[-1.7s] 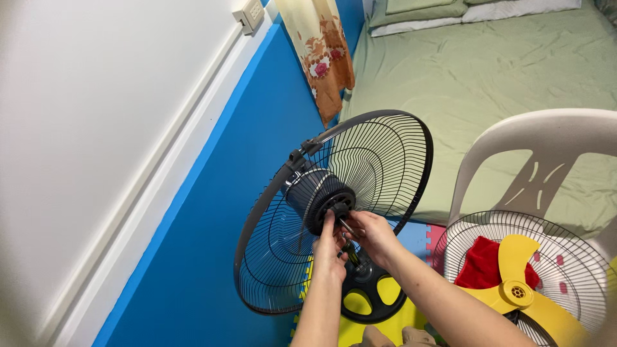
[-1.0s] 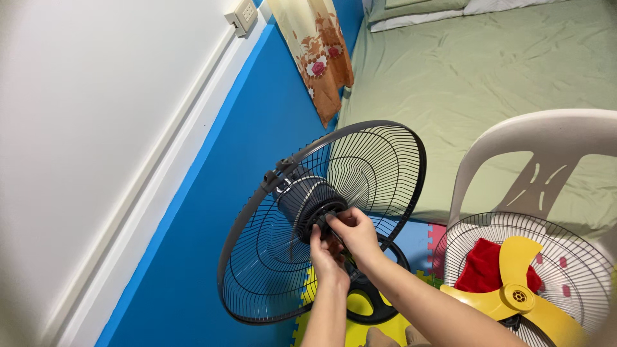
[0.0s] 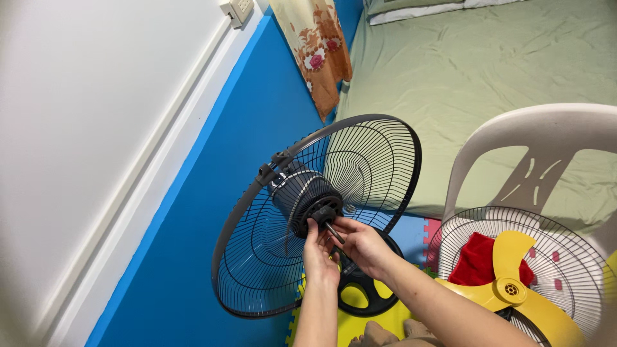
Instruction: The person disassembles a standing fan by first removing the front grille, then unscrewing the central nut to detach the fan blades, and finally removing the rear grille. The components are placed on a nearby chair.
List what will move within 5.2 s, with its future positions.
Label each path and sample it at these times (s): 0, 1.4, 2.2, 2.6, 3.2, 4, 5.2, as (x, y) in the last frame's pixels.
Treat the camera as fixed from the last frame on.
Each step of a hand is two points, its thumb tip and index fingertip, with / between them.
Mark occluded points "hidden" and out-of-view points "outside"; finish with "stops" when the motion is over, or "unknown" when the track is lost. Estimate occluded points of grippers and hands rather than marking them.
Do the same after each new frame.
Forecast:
left hand: (308, 221)/(329, 225) (309, 228)/(335, 210) (304, 226)/(326, 214) (303, 226)/(322, 218) (308, 231)/(330, 216) (304, 234)/(329, 221) (302, 227)/(326, 216)
right hand: (345, 246)/(330, 220) (343, 235)/(325, 208) (343, 240)/(328, 208) (347, 238)/(334, 203) (343, 243)/(326, 203) (342, 245)/(325, 207) (343, 247)/(330, 210)

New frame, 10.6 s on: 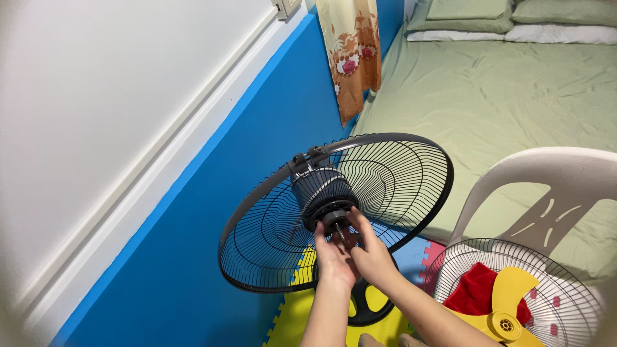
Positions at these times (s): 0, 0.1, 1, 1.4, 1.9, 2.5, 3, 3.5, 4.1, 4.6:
left hand: (319, 227)/(342, 223) (320, 230)/(346, 225) (318, 223)/(343, 218) (315, 221)/(336, 220) (313, 226)/(331, 221) (315, 229)/(336, 221) (316, 227)/(330, 221) (316, 229)/(321, 226) (314, 226)/(339, 219) (319, 230)/(333, 226)
right hand: (357, 250)/(352, 208) (357, 252)/(348, 210) (355, 252)/(348, 218) (353, 248)/(351, 214) (351, 251)/(349, 214) (353, 255)/(347, 219) (353, 254)/(346, 219) (351, 255)/(343, 219) stops

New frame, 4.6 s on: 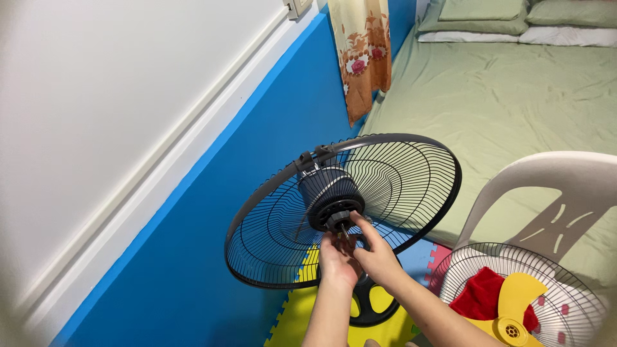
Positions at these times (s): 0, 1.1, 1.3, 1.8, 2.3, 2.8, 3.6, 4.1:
left hand: (327, 228)/(341, 224) (322, 216)/(337, 214) (320, 218)/(333, 214) (320, 213)/(329, 215) (317, 217)/(329, 216) (319, 212)/(327, 213) (316, 223)/(328, 218) (316, 224)/(332, 217)
right hand: (359, 252)/(352, 213) (352, 240)/(354, 206) (352, 238)/(359, 200) (354, 237)/(357, 201) (352, 236)/(354, 204) (348, 237)/(353, 203) (356, 240)/(358, 205) (352, 242)/(349, 208)

